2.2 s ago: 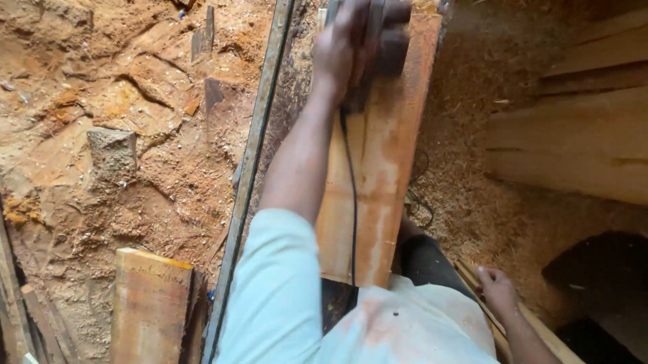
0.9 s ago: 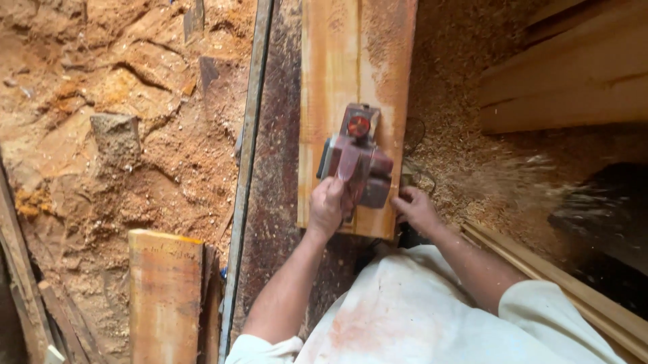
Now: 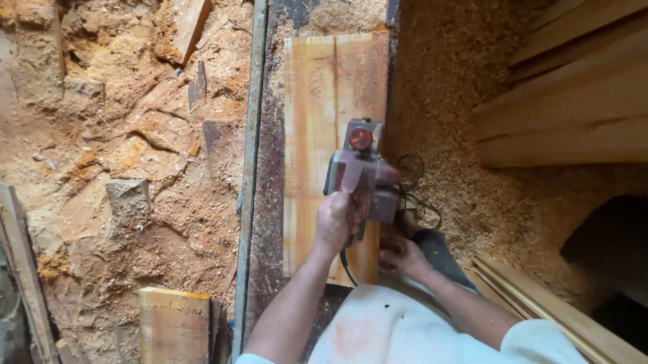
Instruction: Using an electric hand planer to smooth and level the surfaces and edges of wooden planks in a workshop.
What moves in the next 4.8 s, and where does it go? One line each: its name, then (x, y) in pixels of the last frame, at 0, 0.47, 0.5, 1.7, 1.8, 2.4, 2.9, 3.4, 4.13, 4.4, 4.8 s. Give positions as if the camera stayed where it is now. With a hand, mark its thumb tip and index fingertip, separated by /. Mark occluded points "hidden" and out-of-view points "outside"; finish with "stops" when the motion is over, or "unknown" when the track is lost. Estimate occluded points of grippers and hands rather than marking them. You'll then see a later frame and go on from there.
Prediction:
maroon electric hand planer: (359, 180) (386, 43) (388, 32) (340, 299) (342, 280) (375, 45) (364, 222) (362, 298) (382, 37) (332, 126) (313, 310)
wide yellowish plank with a dark centre streak: (329, 152) (329, 152) (329, 152) (329, 152) (329, 152) (329, 152) (329, 152) (329, 152) (329, 152) (329, 152) (322, 173)
left hand: (343, 185)/(352, 202) (372, 19)/(385, 52) (370, 7)/(382, 44) (324, 319)/(329, 335) (327, 294)/(331, 311) (356, 23)/(370, 68) (349, 238)/(355, 258) (350, 325)/(356, 334) (357, 5)/(372, 38) (307, 123)/(325, 148) (301, 338)/(313, 348)
right hand: (378, 251)/(382, 245) (458, 237)/(456, 237) (458, 237)/(457, 237) (473, 291)/(479, 300) (475, 293)/(483, 291) (493, 276)/(495, 283) (483, 274)/(484, 280) (470, 288)/(477, 289) (494, 281)/(494, 290) (469, 254)/(473, 262) (369, 222)/(378, 215)

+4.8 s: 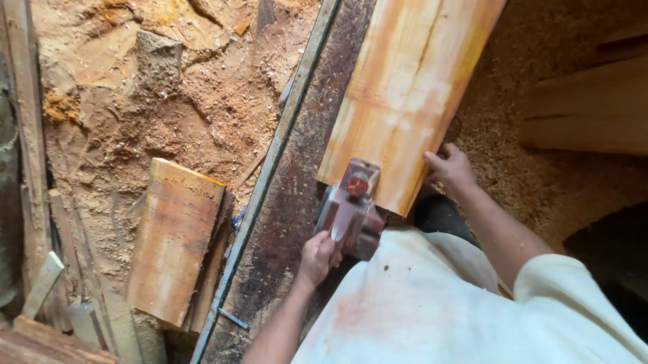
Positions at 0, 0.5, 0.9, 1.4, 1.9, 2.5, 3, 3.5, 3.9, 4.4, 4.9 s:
maroon electric hand planer: (350, 215) (377, 137) outside (373, 93) (323, 199) (372, 50) outside (350, 206) (365, 154) outside (401, 130)
wide yellowish plank with a dark centre streak: (410, 76) (423, 64) (429, 68) (426, 73) (412, 81) (426, 67) (418, 75) (411, 79) (415, 76) (422, 84) (416, 72)
left hand: (334, 236)/(339, 250) (360, 147)/(360, 169) outside (364, 115)/(359, 120) (306, 225)/(313, 235) (357, 52)/(357, 87) outside (333, 229)/(337, 241) (347, 172)/(346, 191) outside (385, 145)/(383, 167)

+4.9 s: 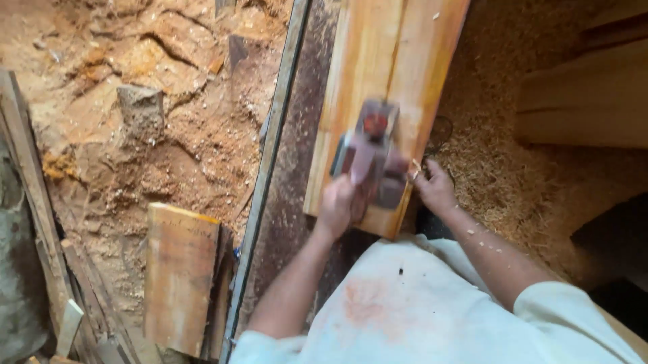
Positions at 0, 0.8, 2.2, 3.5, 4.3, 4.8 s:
maroon electric hand planer: (369, 162) (378, 159) (378, 253) (303, 185) (268, 283) (268, 284)
wide yellowish plank with a dark centre streak: (385, 91) (378, 93) (378, 93) (378, 93) (392, 152) (351, 161)
left hand: (354, 180)/(357, 200) (361, 171)/(363, 192) (364, 276)/(368, 281) (273, 188)/(294, 210) (255, 291)/(274, 290) (253, 290)/(278, 297)
right hand: (413, 168)/(417, 164) (483, 228)/(492, 231) (469, 249)/(476, 252) (432, 194)/(423, 197) (461, 319)/(427, 266) (330, 339)/(361, 273)

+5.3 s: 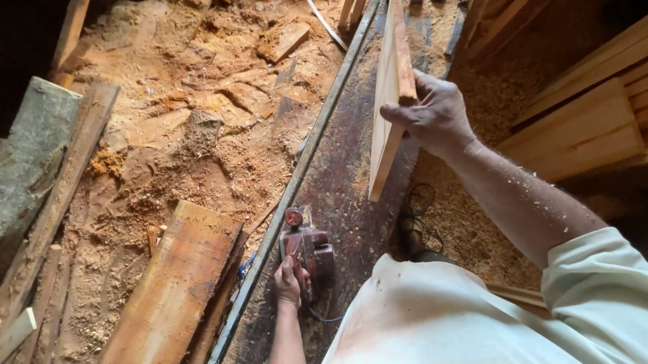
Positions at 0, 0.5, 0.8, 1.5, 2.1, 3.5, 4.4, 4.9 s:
maroon electric hand planer: (305, 251) (304, 248) (302, 249) (314, 230) (314, 230) (310, 237) (409, 220) (444, 121)
wide yellowish plank with a dark centre streak: (388, 91) (434, 96) (451, 97) (428, 136) (479, 163) (397, 126) (404, 126) (404, 126)
left hand: (286, 258)/(301, 266) (291, 256)/(305, 267) (291, 258)/(304, 267) (318, 214)/(304, 201) (459, 153)/(448, 143) (310, 269)/(302, 266) (400, 260)/(391, 253) (428, 158)/(421, 155)
right hand: (382, 110)/(393, 73) (496, 114)/(498, 106) (538, 119)/(525, 107) (458, 225)/(458, 211) unknown

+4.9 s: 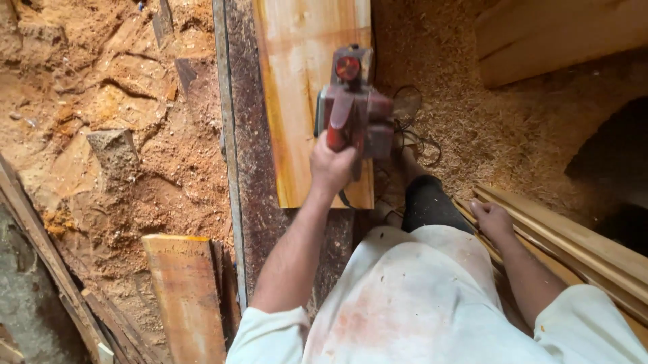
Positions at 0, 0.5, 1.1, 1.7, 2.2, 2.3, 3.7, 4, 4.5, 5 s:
maroon electric hand planer: (351, 111) outside (259, 204) (250, 198) (222, 80) (211, 24) (270, 158) outside (260, 28) (309, 232)
wide yellowish plank with a dark centre streak: (304, 86) (304, 86) (308, 76) (303, 83) (296, 55) (308, 62) (312, 71) (323, 72) (331, 94) (301, 89)
left hand: (355, 151)/(346, 144) outside (260, 223)/(279, 236) (255, 222)/(273, 232) (233, 93)/(254, 121) (219, 33)/(248, 64) (273, 179)/(289, 198) outside/(269, 30) (265, 52)/(276, 51) (305, 259)/(317, 264)
right hand: (470, 203)/(475, 211) (488, 202)/(486, 214) (378, 111)/(386, 121) (353, 109)/(375, 118) (348, 112)/(362, 121) (357, 119)/(376, 126) (355, 114)/(375, 122) (360, 121)/(379, 128) (361, 122)/(376, 129) (367, 125)/(372, 120)

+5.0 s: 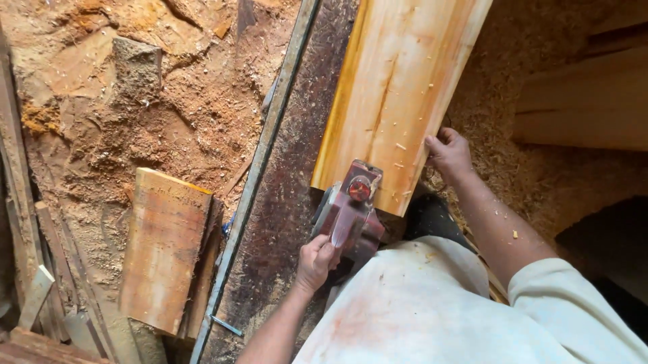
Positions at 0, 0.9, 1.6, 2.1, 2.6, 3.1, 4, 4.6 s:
maroon electric hand planer: (350, 217) outside (364, 223) (455, 44) outside (376, 237) outside (301, 206)
wide yellowish plank with a dark centre streak: (395, 76) (417, 66) (390, 92) (390, 52) (393, 96) (387, 84) (403, 88) (409, 56)
left hand: (333, 242)/(338, 250) outside (349, 250)/(351, 259) (446, 33)/(435, 70) outside/(462, 14) (359, 266)/(360, 267) outside (278, 220)/(298, 236)
right hand: (428, 133)/(432, 131) (425, 144)/(428, 145) (426, 152)/(430, 149) (421, 161)/(423, 154) (431, 163)/(418, 173) (448, 167)/(413, 176) (439, 173)/(409, 188) (408, 167)/(412, 163)

